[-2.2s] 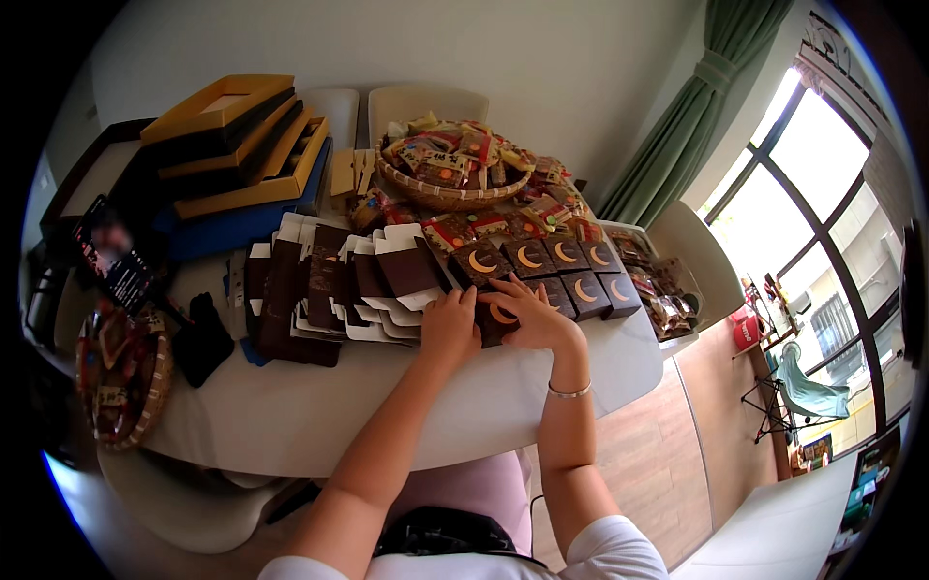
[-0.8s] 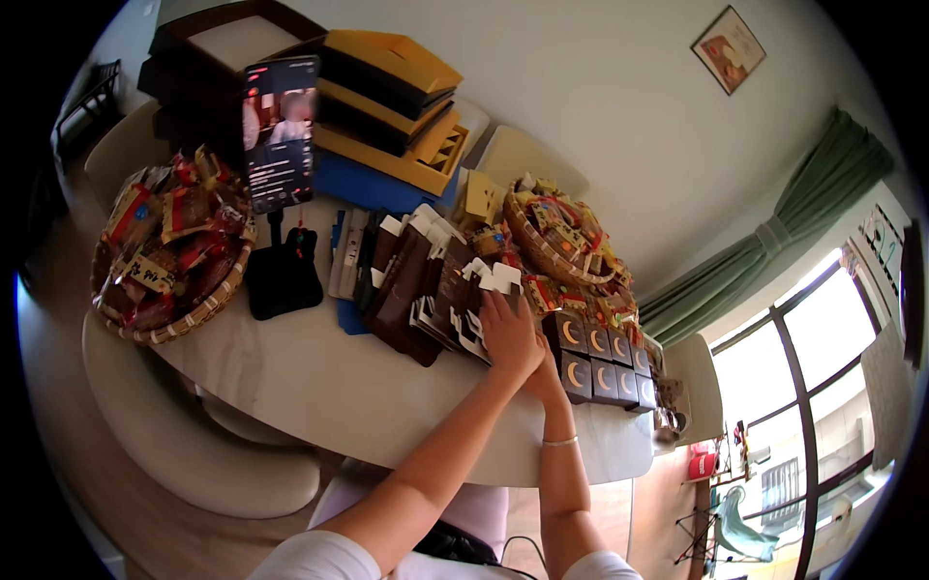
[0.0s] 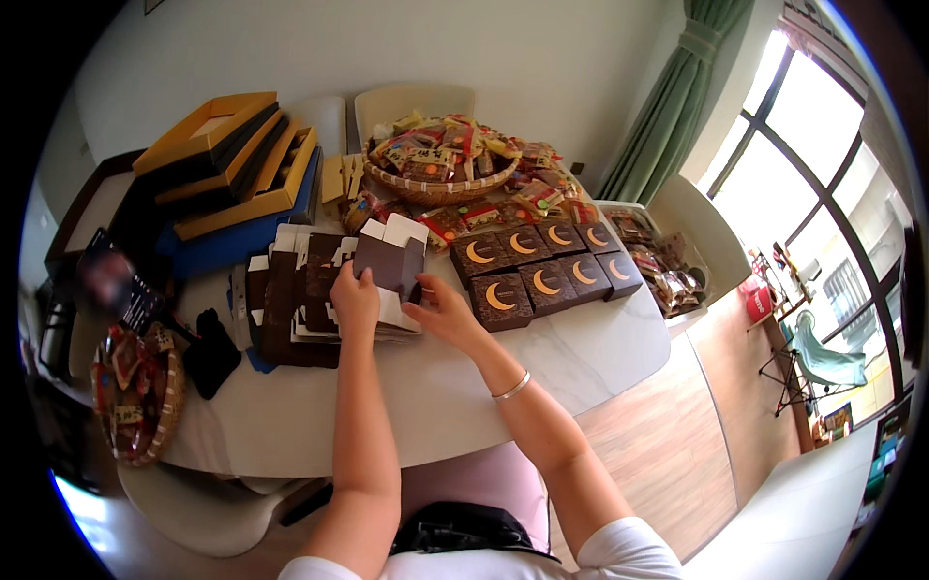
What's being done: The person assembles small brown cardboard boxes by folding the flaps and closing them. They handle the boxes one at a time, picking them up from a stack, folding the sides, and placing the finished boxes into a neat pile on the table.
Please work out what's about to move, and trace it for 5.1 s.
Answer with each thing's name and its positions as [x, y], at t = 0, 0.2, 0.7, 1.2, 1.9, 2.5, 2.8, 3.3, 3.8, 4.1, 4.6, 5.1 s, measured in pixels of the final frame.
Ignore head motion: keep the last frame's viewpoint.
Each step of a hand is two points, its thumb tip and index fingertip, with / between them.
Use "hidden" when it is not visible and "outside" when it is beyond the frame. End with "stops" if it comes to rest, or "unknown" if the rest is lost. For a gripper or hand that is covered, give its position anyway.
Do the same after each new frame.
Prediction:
small brown cardboard box with crescent moon: [389, 262] [398, 248] [410, 233] [447, 249] [466, 268] [475, 281] [474, 279] [483, 289] [478, 270] [476, 273] [487, 278] [487, 275]
left hand: [367, 268]/[350, 258] [362, 258]/[355, 257] [385, 258]/[384, 252] [435, 274]/[425, 249] [443, 260]/[445, 239] [446, 268]/[448, 240] [449, 266]/[443, 246] [461, 269]/[458, 257] [490, 294]/[440, 236] [500, 309]/[443, 233] [496, 310]/[464, 244] [493, 310]/[465, 238]
right hand: [405, 306]/[419, 275] [424, 275]/[435, 253] [487, 294]/[506, 331] [520, 244]/[499, 270] [486, 248]/[487, 219] [501, 236]/[484, 229] [504, 245]/[503, 217] [501, 251]/[491, 260] [506, 239]/[503, 245] [498, 247]/[502, 247] [509, 247]/[497, 227] [532, 237]/[500, 233]

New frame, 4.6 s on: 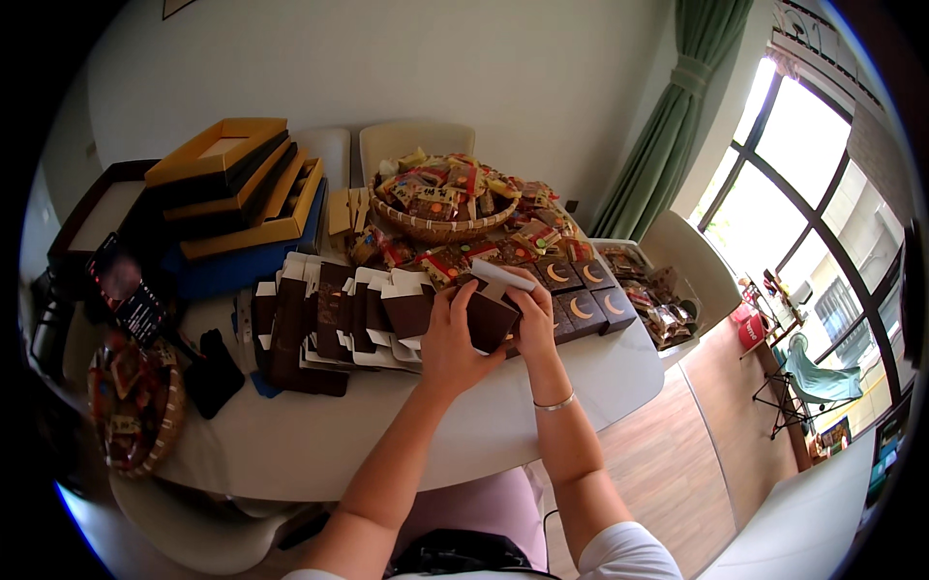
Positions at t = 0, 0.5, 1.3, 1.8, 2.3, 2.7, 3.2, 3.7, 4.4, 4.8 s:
small brown cardboard box with crescent moon: [491, 313] [491, 310] [490, 312] [486, 310] [487, 311] [479, 317] [475, 318] [480, 319] [468, 291] [472, 309]
left hand: [498, 344]/[471, 280] [496, 344]/[472, 275] [495, 346]/[466, 278] [495, 345]/[459, 269] [492, 345]/[465, 270] [491, 346]/[460, 272] [497, 340]/[453, 284] [482, 356]/[483, 277] [444, 287]/[444, 281] [433, 285]/[451, 286]
right hand: [512, 285]/[501, 265] [534, 275]/[503, 271] [526, 270]/[496, 273] [496, 283]/[489, 272] [498, 283]/[491, 272] [472, 308]/[468, 279] [464, 314]/[460, 290] [472, 313]/[474, 276] [486, 291]/[487, 267] [482, 297]/[484, 271]

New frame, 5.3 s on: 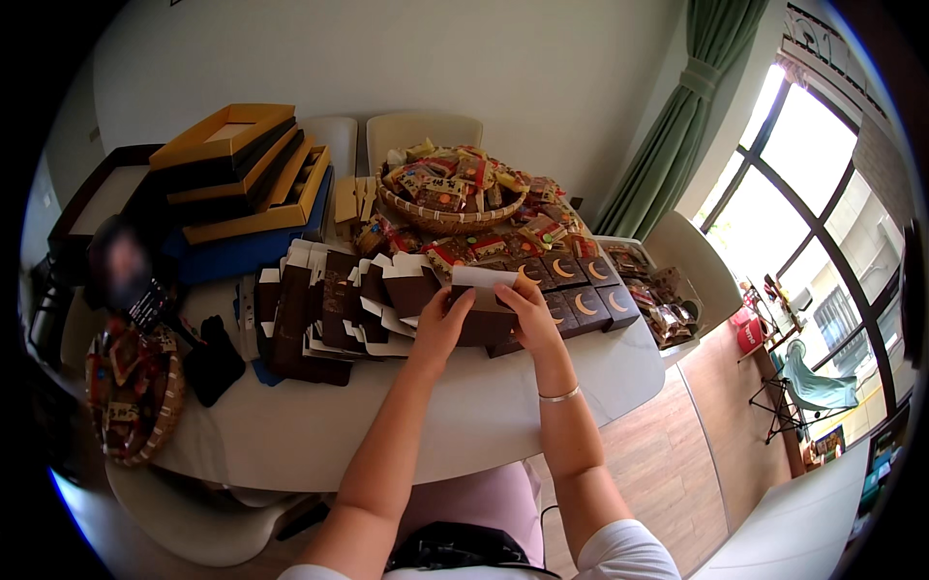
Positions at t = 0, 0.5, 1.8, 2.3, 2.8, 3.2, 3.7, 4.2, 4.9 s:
small brown cardboard box with crescent moon: [483, 307] [488, 299] [479, 300] [481, 300] [473, 300] [476, 296] [497, 289] [510, 293] [475, 289]
left hand: [473, 294]/[461, 286] [502, 333]/[467, 271] [490, 330]/[458, 263] [496, 322]/[468, 260] [496, 315]/[462, 269] [494, 313]/[456, 257] [491, 311]/[470, 280] [509, 314]/[489, 277] [493, 305]/[456, 281]
right hand: [498, 283]/[487, 278] [509, 271]/[496, 269] [487, 284]/[479, 265] [480, 294]/[479, 267] [486, 292]/[478, 275] [495, 279]/[490, 269] [525, 264]/[513, 255] [550, 290]/[521, 249] [493, 285]/[507, 254]

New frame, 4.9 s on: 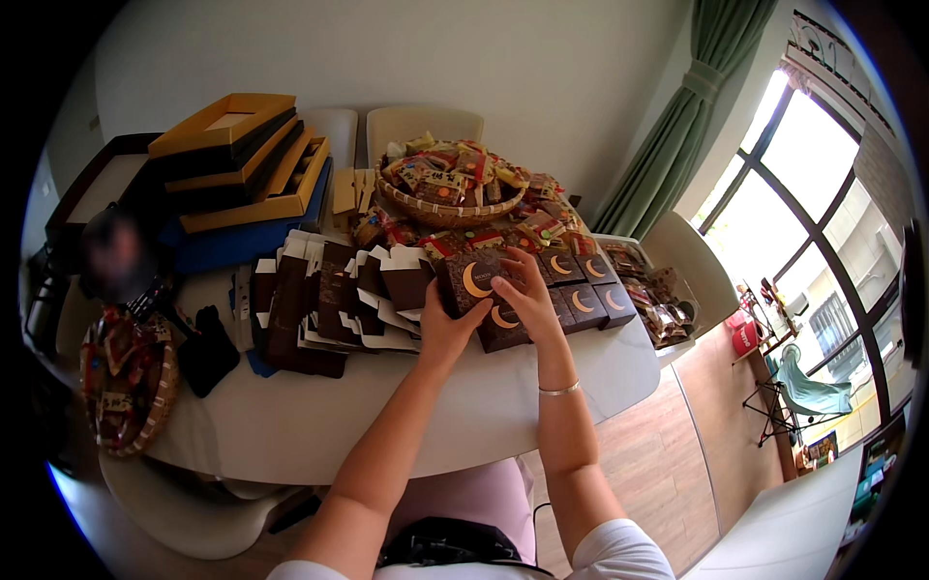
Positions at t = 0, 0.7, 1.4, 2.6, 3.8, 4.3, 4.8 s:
small brown cardboard box with crescent moon: [473, 283] [515, 271] [606, 254] [603, 264] stops
small brown cardboard box with crescent moon: [408, 287] [408, 287] [408, 287] [408, 292] [472, 295] [488, 322] [483, 306]
left hand: [492, 300]/[454, 275] [516, 331]/[485, 274] [578, 349]/[559, 289] [394, 300]/[365, 270] [468, 313]/[437, 266] [480, 329]/[470, 287] [479, 319]/[449, 273]
right hand: [492, 279]/[506, 249] [508, 294]/[543, 245] [599, 265]/[619, 253] [417, 322]/[441, 283] [495, 281]/[481, 276] [514, 275]/[488, 273] [509, 273]/[500, 271]

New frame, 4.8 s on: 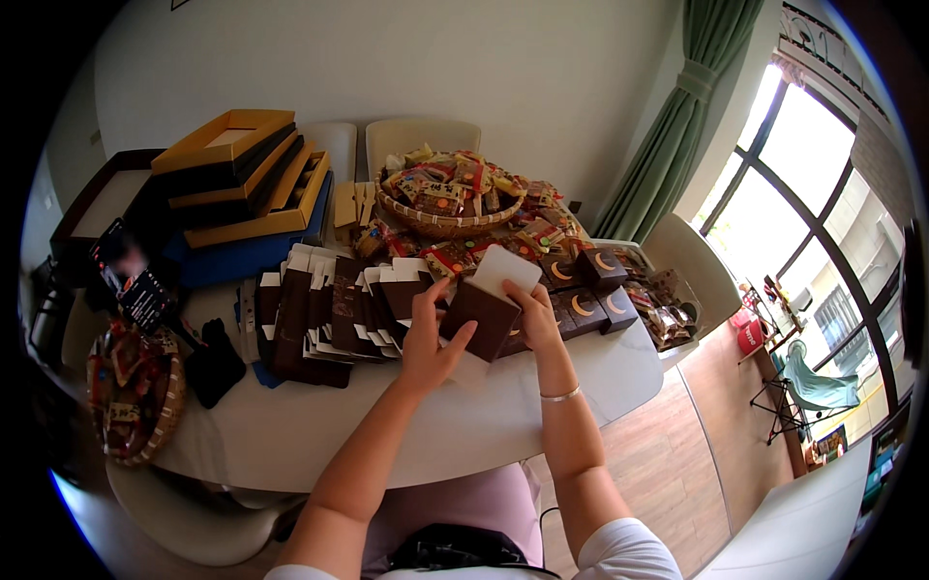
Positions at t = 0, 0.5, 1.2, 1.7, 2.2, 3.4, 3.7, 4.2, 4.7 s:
left hand: [478, 327]/[447, 283] [486, 354]/[448, 279] [490, 355]/[457, 294] [486, 348]/[441, 284] stops
right hand: [507, 282]/[498, 279] [494, 289]/[485, 287] [500, 291]/[465, 287] [491, 289]/[484, 284] [468, 313]/[461, 288] [475, 297]/[458, 289] [483, 291]/[460, 287] [489, 286]/[466, 282] [483, 289]/[465, 281]

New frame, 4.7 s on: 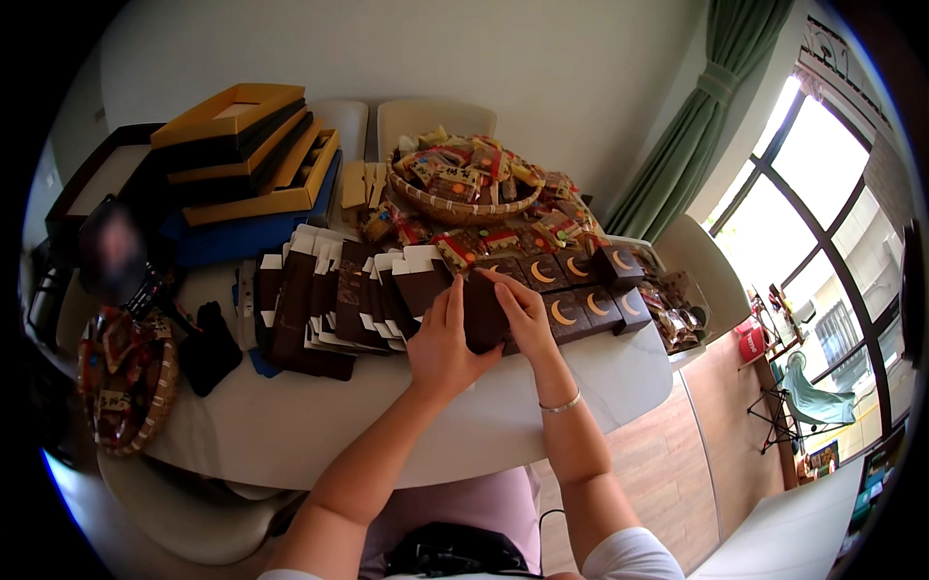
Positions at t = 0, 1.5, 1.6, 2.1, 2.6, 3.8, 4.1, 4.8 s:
small brown cardboard box with crescent moon: [483, 312] [487, 283] [475, 289] [484, 310] [503, 322] [500, 315] stops
left hand: [494, 344]/[458, 274] [472, 305]/[452, 281] [468, 302]/[447, 278] [474, 307]/[446, 264] [491, 321]/[475, 277] [504, 354]/[476, 290] [504, 352]/[472, 285] [500, 347]/[471, 279]
right hand: [500, 282]/[481, 272] [517, 271]/[507, 258] [504, 282]/[500, 263] [498, 284]/[487, 270] [520, 273]/[506, 278] [539, 267]/[508, 260] [500, 286]/[496, 265] [517, 280]/[495, 265]

